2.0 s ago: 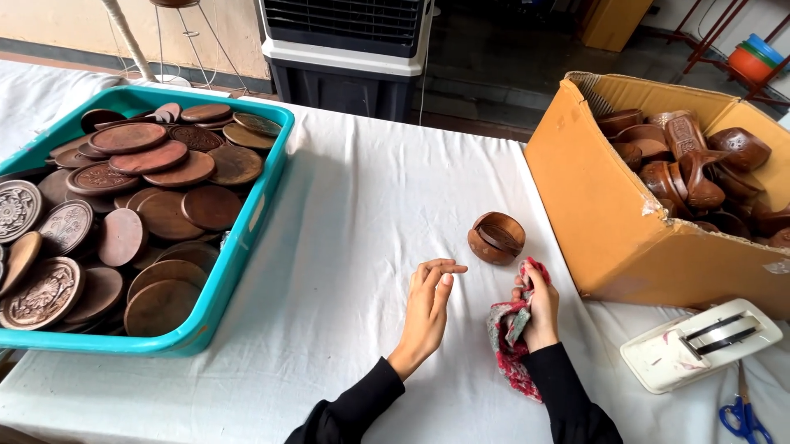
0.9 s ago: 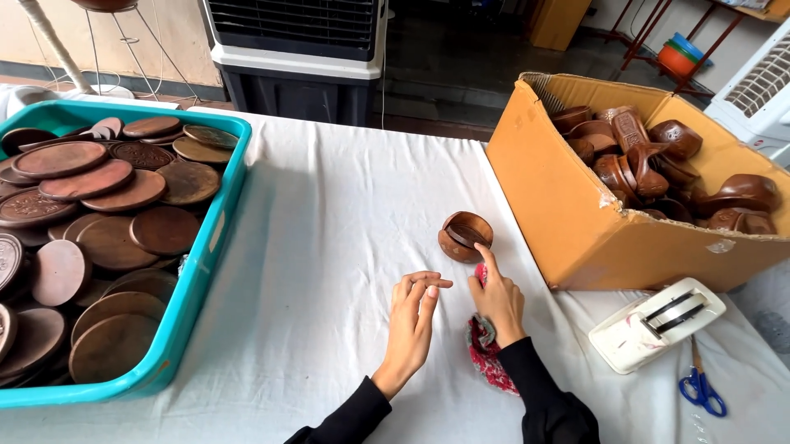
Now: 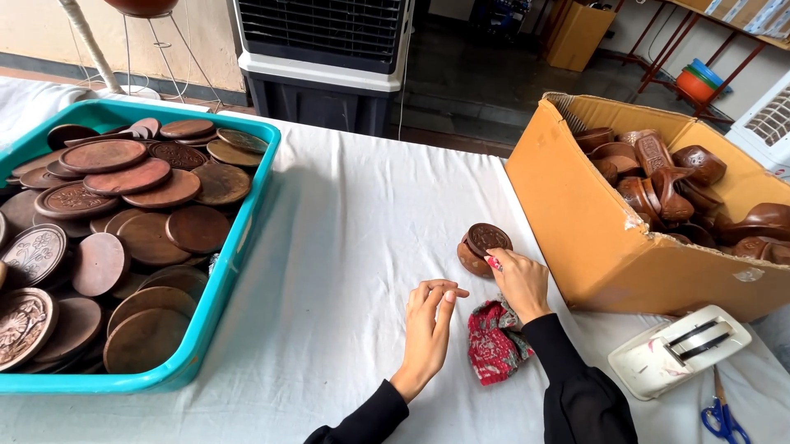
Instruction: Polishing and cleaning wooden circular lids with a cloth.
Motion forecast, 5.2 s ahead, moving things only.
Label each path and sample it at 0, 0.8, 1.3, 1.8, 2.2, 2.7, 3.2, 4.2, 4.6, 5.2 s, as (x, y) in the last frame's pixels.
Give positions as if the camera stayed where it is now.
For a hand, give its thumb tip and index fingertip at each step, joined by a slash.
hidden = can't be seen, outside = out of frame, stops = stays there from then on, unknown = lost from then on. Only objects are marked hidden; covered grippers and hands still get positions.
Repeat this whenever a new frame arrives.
red and grey patterned cloth: (496, 340) (496, 339) (500, 334) (507, 330) (508, 340) (476, 349) (469, 348) (470, 341) (471, 343) (473, 351)
carved round wooden lid: outside outside outside outside outside outside outside (4, 219) (1, 221) (131, 179)
left hand: (450, 293)/(465, 297) (455, 295)/(468, 299) (455, 294)/(469, 299) (455, 293)/(469, 299) (451, 290)/(464, 296) (443, 303)/(443, 291) (83, 289)/(67, 288) (43, 217)/outside (50, 222)/outside (162, 166)/(148, 161)
right hand: (492, 261)/(491, 253) (489, 260)/(489, 255) (516, 271)/(504, 254) (513, 272)/(501, 258) (505, 248)/(513, 247) (460, 288)/(470, 279) (444, 295)/(446, 284) (457, 300)/(451, 283) (457, 299)/(451, 283) (453, 301)/(445, 289)

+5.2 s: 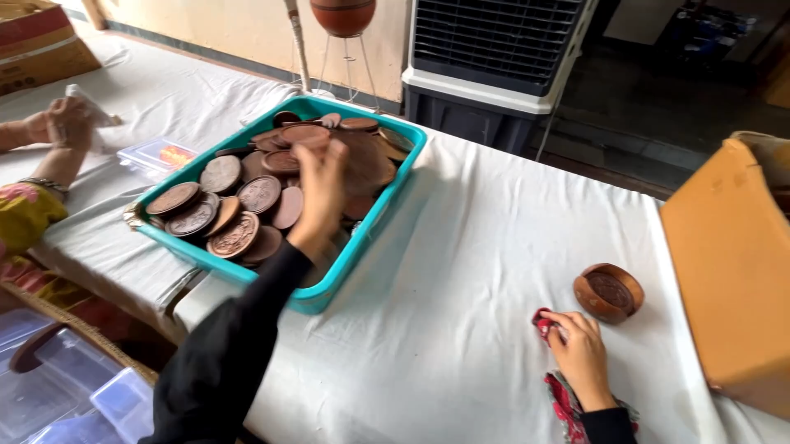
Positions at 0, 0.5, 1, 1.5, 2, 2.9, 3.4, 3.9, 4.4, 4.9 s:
red and grey patterned cloth: (563, 388) (580, 395) (591, 425) (593, 424) (596, 424) (618, 413) (620, 414) (619, 415) (620, 413) (612, 415)
carved round wooden lid: (316, 152) (562, 314) (551, 311) (551, 309) (556, 316) (551, 306) (552, 320) (554, 308) (552, 313) (547, 319)
left hand: (337, 146)/(328, 141) (544, 289)/(571, 297) (530, 280)/(566, 280) (532, 280)/(566, 279) (540, 287)/(572, 289) (531, 276)/(564, 277) (541, 291)/(580, 306) (533, 278)/(568, 276) (540, 280)/(578, 281) (535, 284)/(572, 290)
right hand: (552, 330)/(546, 315) (601, 318)/(601, 304) (560, 338)/(552, 326) (557, 342)/(551, 337) (552, 345)/(543, 336) (519, 352)/(529, 307) (533, 333)/(573, 294) (539, 337)/(533, 311) (539, 344)/(566, 293) (525, 349)/(554, 293)

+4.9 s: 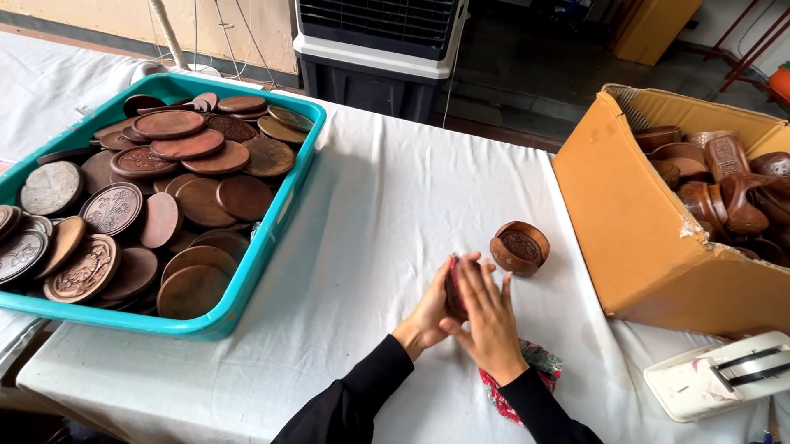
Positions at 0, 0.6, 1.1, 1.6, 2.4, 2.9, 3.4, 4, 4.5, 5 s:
red and grey patterned cloth: (525, 370) (508, 379) (505, 361) (531, 370) (506, 382) (500, 370) (509, 360) (509, 374) (528, 365) (507, 374)
carved round wooden lid: (460, 290) (465, 283) (474, 283) (473, 272) (494, 289) (478, 289) (479, 299) (464, 291) (446, 266) (489, 283)
left hand: (445, 257)/(480, 256) (436, 255)/(455, 253) (469, 275)/(481, 272) (430, 252)/(472, 264) (518, 345)/(513, 279) (472, 269)/(449, 232) (467, 271)/(489, 267) (436, 257)/(482, 261) (407, 235)/(460, 226) (489, 302)/(479, 241)
right hand: (442, 325)/(463, 264) (468, 299)/(470, 284) (506, 281)/(507, 273) (442, 329)/(456, 273) (525, 279)/(490, 268) (491, 284)/(477, 283) (556, 274)/(559, 278) (461, 334)/(471, 259) (438, 357)/(438, 289) (515, 294)/(486, 258)

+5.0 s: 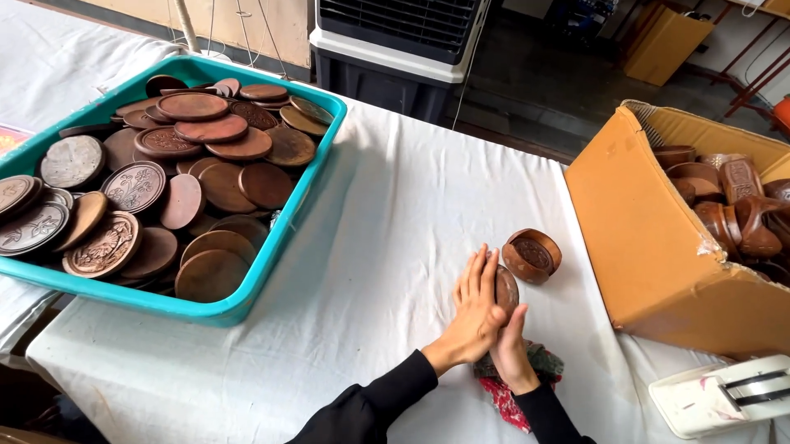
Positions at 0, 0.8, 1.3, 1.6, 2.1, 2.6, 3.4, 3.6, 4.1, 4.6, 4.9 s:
red and grey patterned cloth: (512, 385) (503, 367) (510, 381) (492, 377) (497, 386) (495, 368) (487, 373) (492, 368) (492, 369) (491, 387) (496, 373)
carved round wooden lid: (500, 294) (477, 294) (475, 292) (470, 281) (495, 292) (494, 290) (484, 298) (490, 296) (473, 297) (469, 316) (493, 320)
left hand: (502, 312)/(492, 251) (477, 273)/(496, 267) (435, 261)/(483, 259) (420, 254)/(479, 243) (528, 356)/(526, 281) (505, 298)/(479, 239) (514, 335)/(496, 270) (509, 319)/(484, 255) (470, 279)/(483, 270) (450, 270)/(497, 281) (486, 295)/(509, 292)
right hand: (526, 305)/(496, 268) (507, 292)/(503, 284) (448, 327)/(457, 278) (471, 318)/(491, 267) (528, 291)/(499, 271) (511, 290)/(499, 281) (510, 294)/(494, 286) (505, 293)/(493, 282) (513, 290)/(502, 280) (469, 313)/(477, 271) (522, 286)/(527, 261)

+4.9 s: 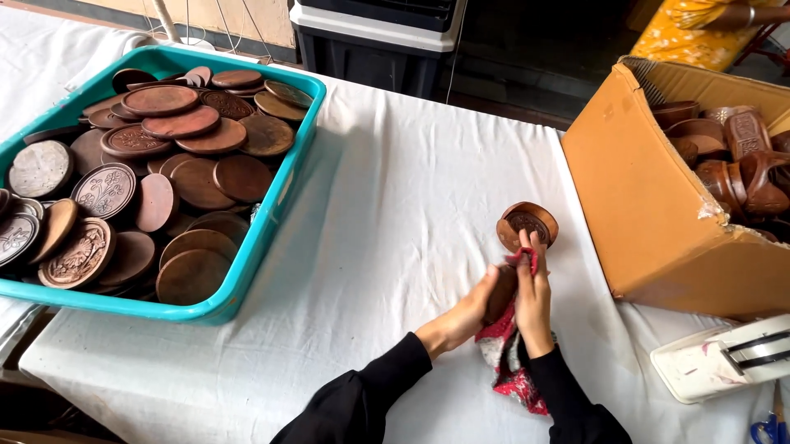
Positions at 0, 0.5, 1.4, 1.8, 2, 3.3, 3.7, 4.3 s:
red and grey patterned cloth: (505, 345) (517, 364) (500, 361) (503, 350) (504, 348) (510, 346) (502, 364) (496, 368)
carved round wooden lid: (499, 294) (476, 269) (486, 274) (489, 280) (491, 286) (492, 281) (489, 297) (495, 283)
left hand: (490, 269)/(514, 264) (444, 241)/(485, 232) (519, 322)/(513, 249) (486, 258)/(472, 222) (488, 264)/(497, 254) (483, 263)/(502, 256) (472, 255)/(504, 253) (476, 275)/(498, 249)
right hand: (527, 257)/(531, 231) (457, 302)/(474, 250) (520, 260)/(490, 251) (513, 265)/(501, 262) (509, 266)/(508, 260) (510, 264)/(510, 254) (498, 275)/(513, 233) (515, 271)/(517, 233)

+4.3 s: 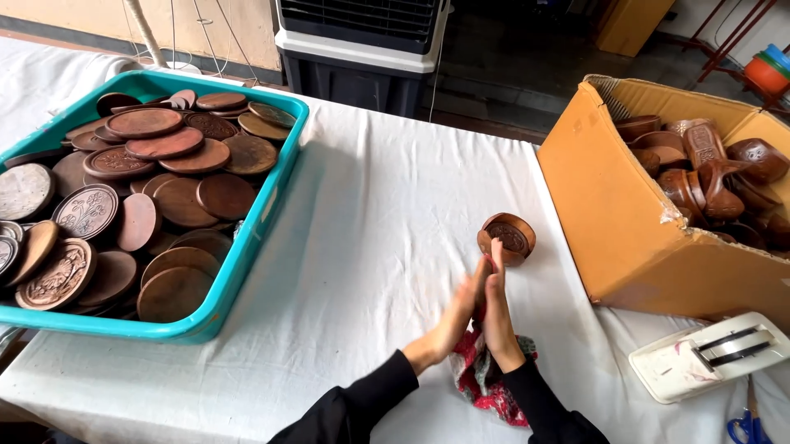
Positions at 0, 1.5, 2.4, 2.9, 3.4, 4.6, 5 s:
red and grey patterned cloth: (484, 372) (500, 360) (481, 375) (490, 378) (482, 364) (481, 371) (478, 374)
carved round wooden lid: (480, 290) (472, 290) (476, 298) (485, 302) (458, 291) (476, 312) (476, 314)
left hand: (461, 281)/(482, 257) (465, 272)/(483, 264) (452, 279)/(478, 265) (511, 363)/(511, 282) (495, 341)/(490, 268) (458, 273)/(499, 283) (452, 274)/(492, 277)
right hand: (498, 277)/(500, 241) (544, 267)/(526, 251) (493, 283)/(491, 249) (502, 281)/(459, 262) (501, 274)/(461, 270) (487, 294)/(501, 241) (486, 284)/(501, 245)

